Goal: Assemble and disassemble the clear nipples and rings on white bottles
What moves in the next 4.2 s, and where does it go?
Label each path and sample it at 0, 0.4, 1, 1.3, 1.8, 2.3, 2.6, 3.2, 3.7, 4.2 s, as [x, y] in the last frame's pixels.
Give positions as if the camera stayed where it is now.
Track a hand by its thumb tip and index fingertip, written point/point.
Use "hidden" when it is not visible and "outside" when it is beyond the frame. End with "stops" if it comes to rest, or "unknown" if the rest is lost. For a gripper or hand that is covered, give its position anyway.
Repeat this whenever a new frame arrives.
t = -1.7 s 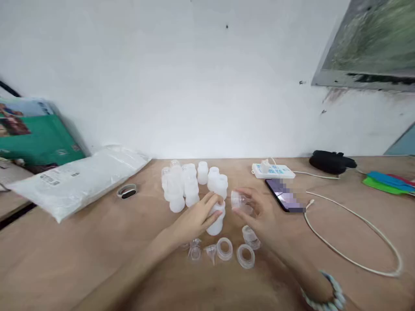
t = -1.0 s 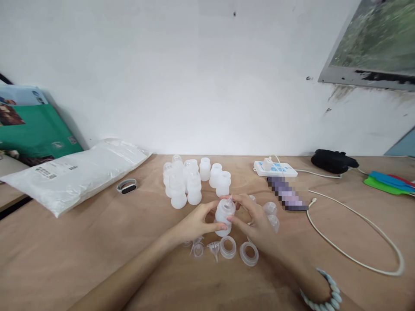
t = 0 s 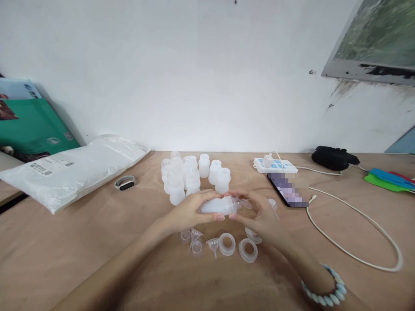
white plastic bottle: [214, 207] [222, 214] [221, 212] [219, 210] [219, 210] [219, 214] [217, 206] [212, 200] [215, 206] [217, 211]
clear nipple with ring: [233, 205] [238, 212] [237, 210] [236, 208] [235, 209] [237, 214] [233, 205] [227, 196] [230, 203] [231, 206]
clear dome cap: hidden hidden hidden hidden hidden hidden hidden [251, 181] [239, 201] [240, 204]
left hand: [225, 217]/[229, 199] [229, 226]/[229, 202] [230, 224]/[228, 199] [227, 222]/[228, 197] [227, 224]/[224, 200] [216, 221]/[218, 206] [211, 211]/[215, 199] [209, 205]/[208, 196] [209, 212]/[211, 203] [219, 217]/[215, 207]
right hand: [228, 214]/[227, 195] [232, 200]/[240, 219] [231, 203]/[232, 212] [232, 217]/[230, 189] [242, 195]/[232, 192] [228, 218]/[233, 212] [246, 192]/[240, 188] [255, 186]/[254, 175] [238, 206]/[233, 193] [237, 210]/[233, 196]

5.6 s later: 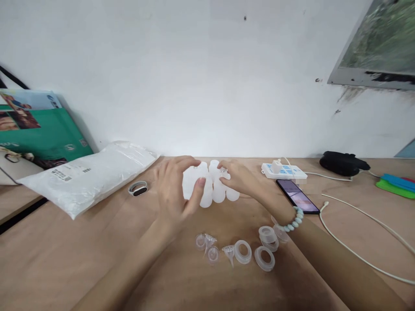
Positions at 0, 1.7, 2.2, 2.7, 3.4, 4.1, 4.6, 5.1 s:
white plastic bottle: [219, 186] [214, 177] stops
white plastic bottle: hidden hidden [202, 162] [231, 157] [234, 194] [241, 194] stops
white plastic bottle: hidden [226, 176] [225, 177] [253, 176] [253, 192] [257, 190] stops
white plastic bottle: hidden hidden hidden [244, 167] [247, 176] stops
clear screw ring: [267, 234] [267, 234] [267, 234] [267, 234] [267, 234] [267, 234] [266, 233] [249, 217]
clear silicone nipple: [209, 241] [209, 241] [209, 241] [209, 241] [209, 241] [209, 241] [208, 240] [209, 229]
right hand: [223, 177]/[217, 169] [225, 178]/[213, 160] [216, 169]/[215, 166] [246, 165]/[246, 163] [257, 179]/[246, 168] [266, 182]/[264, 181] [269, 235]/[259, 227] [247, 217]/[239, 213]

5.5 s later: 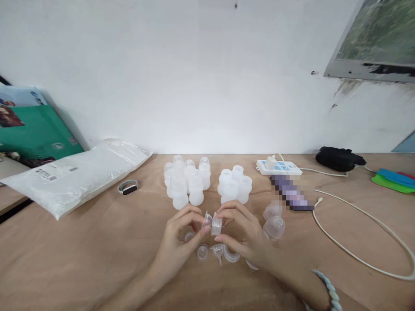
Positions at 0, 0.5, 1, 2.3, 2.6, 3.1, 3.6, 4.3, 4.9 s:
white plastic bottle: [229, 193] [229, 193] [229, 193] [229, 193] [230, 193] [223, 211] [226, 219] [227, 219] [224, 223]
clear screw ring: [217, 225] [216, 230] [214, 228] [232, 222] [258, 189] [242, 196] [228, 207] [229, 206] [227, 210]
clear silicone nipple: [207, 221] [215, 231] [216, 229] [239, 223] [262, 190] [243, 195] [230, 204] [231, 200] [229, 204]
left hand: [210, 224]/[210, 229] [216, 235]/[225, 238] [213, 233]/[218, 242] [223, 216]/[221, 196] [235, 199]/[234, 184] [230, 218]/[221, 202] [237, 233]/[239, 211] [236, 236]/[236, 219] [232, 238]/[231, 227]
right hand: [215, 237]/[215, 222] [213, 242]/[224, 232] [217, 235]/[222, 242] [226, 231]/[228, 212] [249, 195]/[259, 179] [238, 204]/[236, 190] [229, 217]/[228, 201] [230, 214]/[232, 196] [226, 217]/[226, 200]

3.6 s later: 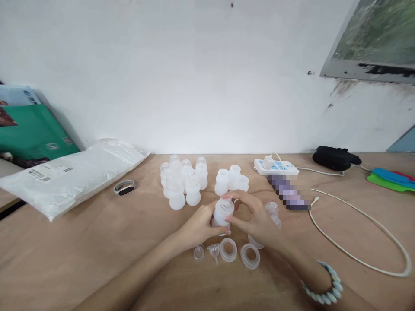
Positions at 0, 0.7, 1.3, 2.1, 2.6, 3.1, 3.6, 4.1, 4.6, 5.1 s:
white plastic bottle: [222, 219] [223, 219] [220, 223] [222, 223] [222, 223] [216, 223] [222, 215] [221, 210] [210, 199] [213, 201]
clear screw ring: [224, 207] [225, 206] [223, 210] [224, 211] [227, 213] [238, 210] [240, 206] [237, 202] [225, 190] [227, 193]
clear silicone nipple: [226, 204] [227, 200] [225, 204] [226, 205] [229, 211] [246, 207] [247, 203] [245, 199] [232, 186] [235, 191]
left hand: [233, 233]/[235, 211] [232, 236]/[232, 218] [228, 238]/[227, 227] [230, 240]/[228, 226] [232, 241]/[231, 226] [227, 237]/[226, 231] [225, 224]/[218, 217] [221, 217]/[214, 210] [211, 205]/[203, 198] [212, 208]/[205, 200]
right hand: [225, 217]/[224, 201] [226, 214]/[228, 196] [221, 217]/[222, 199] [240, 197]/[231, 188] [230, 223]/[222, 194] [238, 219]/[233, 201] [237, 195]/[237, 205] [235, 200]/[234, 199] [249, 200]/[251, 202] [257, 204]/[258, 203]

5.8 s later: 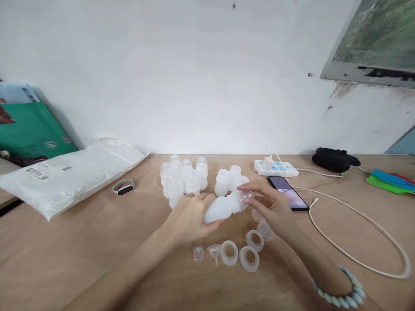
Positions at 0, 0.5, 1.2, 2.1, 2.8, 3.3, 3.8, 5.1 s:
white plastic bottle: [219, 210] [220, 212] [219, 212] [216, 202] [207, 185] stops
clear screw ring: [235, 201] [237, 203] [228, 202] [219, 189] [208, 176] stops
clear silicone nipple: [244, 199] [245, 200] [234, 199] hidden hidden hidden hidden hidden
clear dome cap: [246, 198] [246, 200] [233, 200] [221, 182] [210, 170] stops
clear screw ring: [229, 252] [229, 252] [229, 252] [229, 252] [229, 252] [229, 252] [228, 253] [220, 226]
clear silicone nipple: [186, 240] [186, 240] [186, 240] [186, 240] [186, 240] [186, 238] [192, 232] [217, 224]
left hand: [218, 218]/[214, 207] [225, 223]/[219, 211] [227, 226]/[211, 216] [214, 219]/[202, 219] [195, 222]/[181, 232] [177, 238]/[184, 242] [191, 229]/[191, 231] [228, 239]/[217, 228]
right hand: [246, 198]/[242, 190] [242, 200]/[240, 193] [234, 209]/[233, 191] [222, 232]/[216, 226] [215, 230]/[209, 206] [214, 226]/[208, 204] [226, 248]/[226, 236] [222, 226]/[221, 229]

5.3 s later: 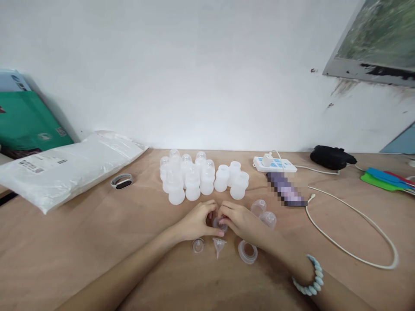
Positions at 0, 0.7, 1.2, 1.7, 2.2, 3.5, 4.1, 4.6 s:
white plastic bottle: [222, 178] [222, 178] [222, 178] [222, 178] [221, 207] [217, 213] stops
clear screw ring: [220, 224] [219, 223] [222, 223] [226, 166] [224, 195] [221, 201] stops
clear silicone nipple: [219, 221] [219, 219] [223, 219] [228, 160] [226, 189] [222, 194] stops
left hand: [227, 236]/[215, 222] [225, 236]/[218, 223] [224, 241]/[222, 205] [224, 234]/[223, 201] [224, 221]/[213, 202] [223, 223]/[224, 205] [222, 223]/[221, 212] [222, 223]/[221, 212]
right hand: [223, 219]/[221, 224] [224, 217]/[221, 222] [224, 229]/[220, 222] [227, 171]/[224, 163] [226, 203]/[224, 191] [221, 210]/[218, 189] [214, 211]/[221, 193] [217, 212]/[218, 186]

